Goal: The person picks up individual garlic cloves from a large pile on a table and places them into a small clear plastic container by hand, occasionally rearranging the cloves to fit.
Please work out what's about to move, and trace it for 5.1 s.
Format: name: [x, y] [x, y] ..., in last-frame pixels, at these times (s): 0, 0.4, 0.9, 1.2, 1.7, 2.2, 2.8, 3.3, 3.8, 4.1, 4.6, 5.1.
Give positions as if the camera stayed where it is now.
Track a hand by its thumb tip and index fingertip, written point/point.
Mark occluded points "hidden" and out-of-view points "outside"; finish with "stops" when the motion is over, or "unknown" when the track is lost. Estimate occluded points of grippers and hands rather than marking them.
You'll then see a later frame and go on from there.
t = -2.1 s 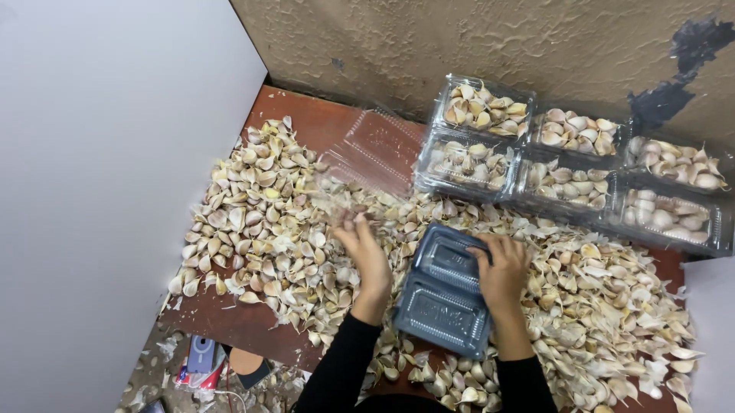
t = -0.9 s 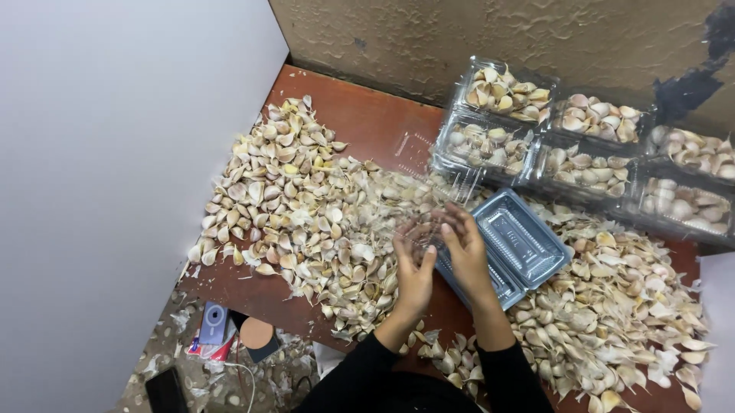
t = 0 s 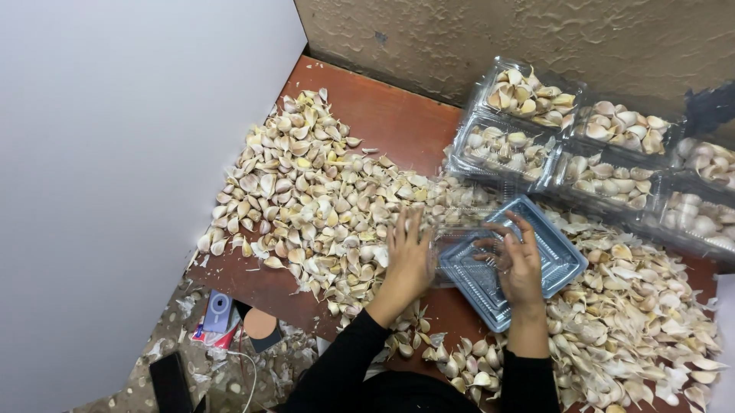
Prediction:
clear plastic clamshell container: [473, 229] [490, 237] [489, 237] [488, 235] [481, 235] [483, 239] stops
curved cream garlic clove: hidden hidden [373, 204] [370, 198] [410, 199] [455, 227] [508, 261] stops
small beige garlic clove: hidden hidden hidden hidden hidden hidden hidden hidden [374, 188] [364, 193] [410, 194] [473, 271]
left hand: [429, 253]/[435, 228] [367, 217]/[357, 197] [394, 215]/[386, 195] [382, 212]/[374, 180] [413, 210]/[413, 191] [504, 266]/[522, 251] [389, 219]/[403, 211] [366, 207]/[370, 176] [380, 204]/[385, 185] [362, 174]/[371, 178] [401, 193]/[414, 200] [480, 249]/[482, 239]
right hand: [512, 237]/[512, 212] [529, 251]/[524, 218] [531, 251]/[520, 220] [535, 251]/[518, 219] [530, 252]/[511, 220] stops

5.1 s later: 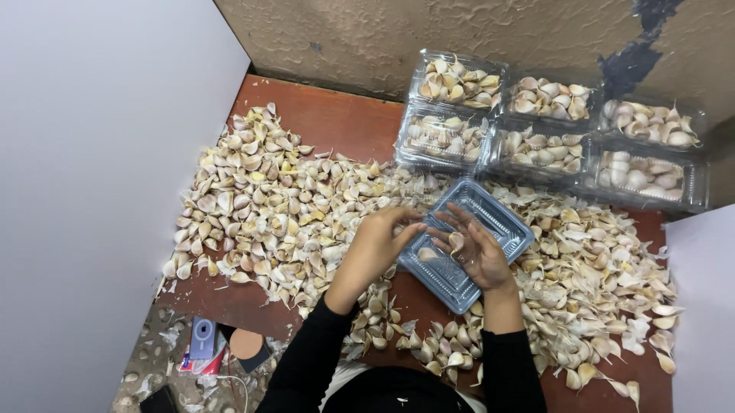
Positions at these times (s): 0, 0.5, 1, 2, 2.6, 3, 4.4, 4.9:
small beige garlic clove: [427, 254] [443, 251] stops
left hand: [421, 230]/[424, 221] [442, 243]/[451, 220] [436, 238]/[447, 208] [331, 196]/[334, 179] [338, 184]/[328, 164] [339, 192]/[335, 189] [402, 199]/[402, 208] [416, 210]/[418, 211]

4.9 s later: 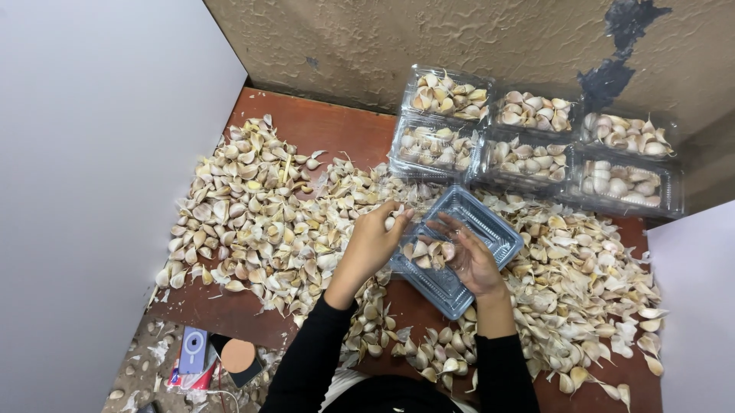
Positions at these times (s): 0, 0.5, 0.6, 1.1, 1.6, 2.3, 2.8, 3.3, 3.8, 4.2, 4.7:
plump white garlic clove: [390, 223] [396, 231] [396, 230] [399, 230] [402, 229] [389, 217] [314, 214] [335, 227] [338, 227] [340, 236] hidden
left hand: [412, 218]/[414, 219] [419, 225]/[421, 218] [421, 226]/[425, 217] [425, 228]/[428, 224] [425, 223]/[423, 230] [410, 206]/[407, 215] [327, 202]/[330, 214] [335, 211]/[343, 198] [334, 204]/[345, 200] [342, 208]/[353, 215] [362, 219]/[373, 220]

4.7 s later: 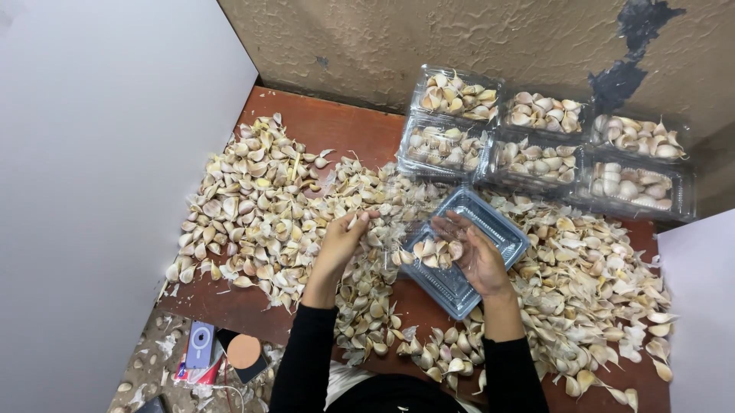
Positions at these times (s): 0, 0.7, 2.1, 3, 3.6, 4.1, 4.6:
clear plastic clamshell container: [433, 228] [437, 233] [452, 227] stops
curved cream garlic clove: [456, 249] [455, 259] [476, 249] stops
small beige garlic clove: [444, 259] [445, 268] [462, 257] hidden hidden hidden hidden
plump white garlic clove: hidden hidden [363, 219] [379, 220] [371, 224] [369, 229] [360, 219]
left hand: [367, 216]/[379, 217] [395, 231]/[405, 235] [375, 229]/[372, 228] [380, 229]/[386, 216] [394, 225]/[392, 234] [395, 232]/[392, 237] [378, 217]/[381, 217]
right hand: [470, 231]/[450, 211] [480, 227]/[471, 202] [488, 210]/[489, 222] [495, 208]/[488, 216] [490, 210]/[483, 212] stops

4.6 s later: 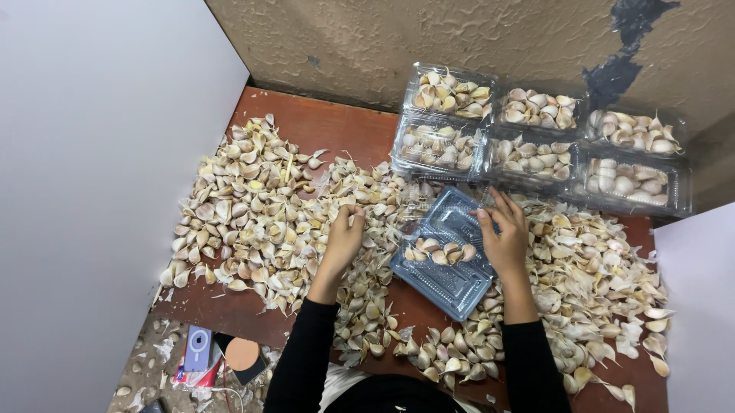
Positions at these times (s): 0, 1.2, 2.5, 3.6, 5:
left hand: [369, 217]/[373, 216] [434, 255]/[429, 234] [357, 204]/[361, 185] [332, 175]/[356, 169] [334, 201]/[342, 185]

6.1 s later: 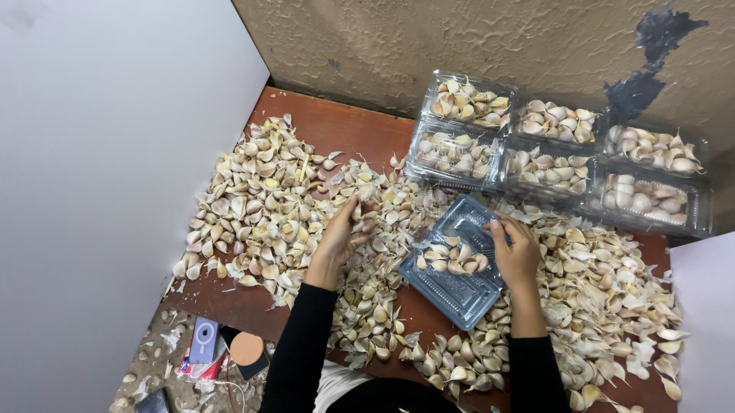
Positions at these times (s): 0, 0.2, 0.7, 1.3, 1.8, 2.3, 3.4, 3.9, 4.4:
left hand: [356, 200]/[372, 207] [364, 213]/[366, 207] [372, 178]/[366, 184] [359, 188]/[356, 182] [353, 202]/[354, 192] [351, 194]/[351, 188] [358, 176]/[365, 175] [368, 182]/[358, 168] [361, 168]/[359, 172]

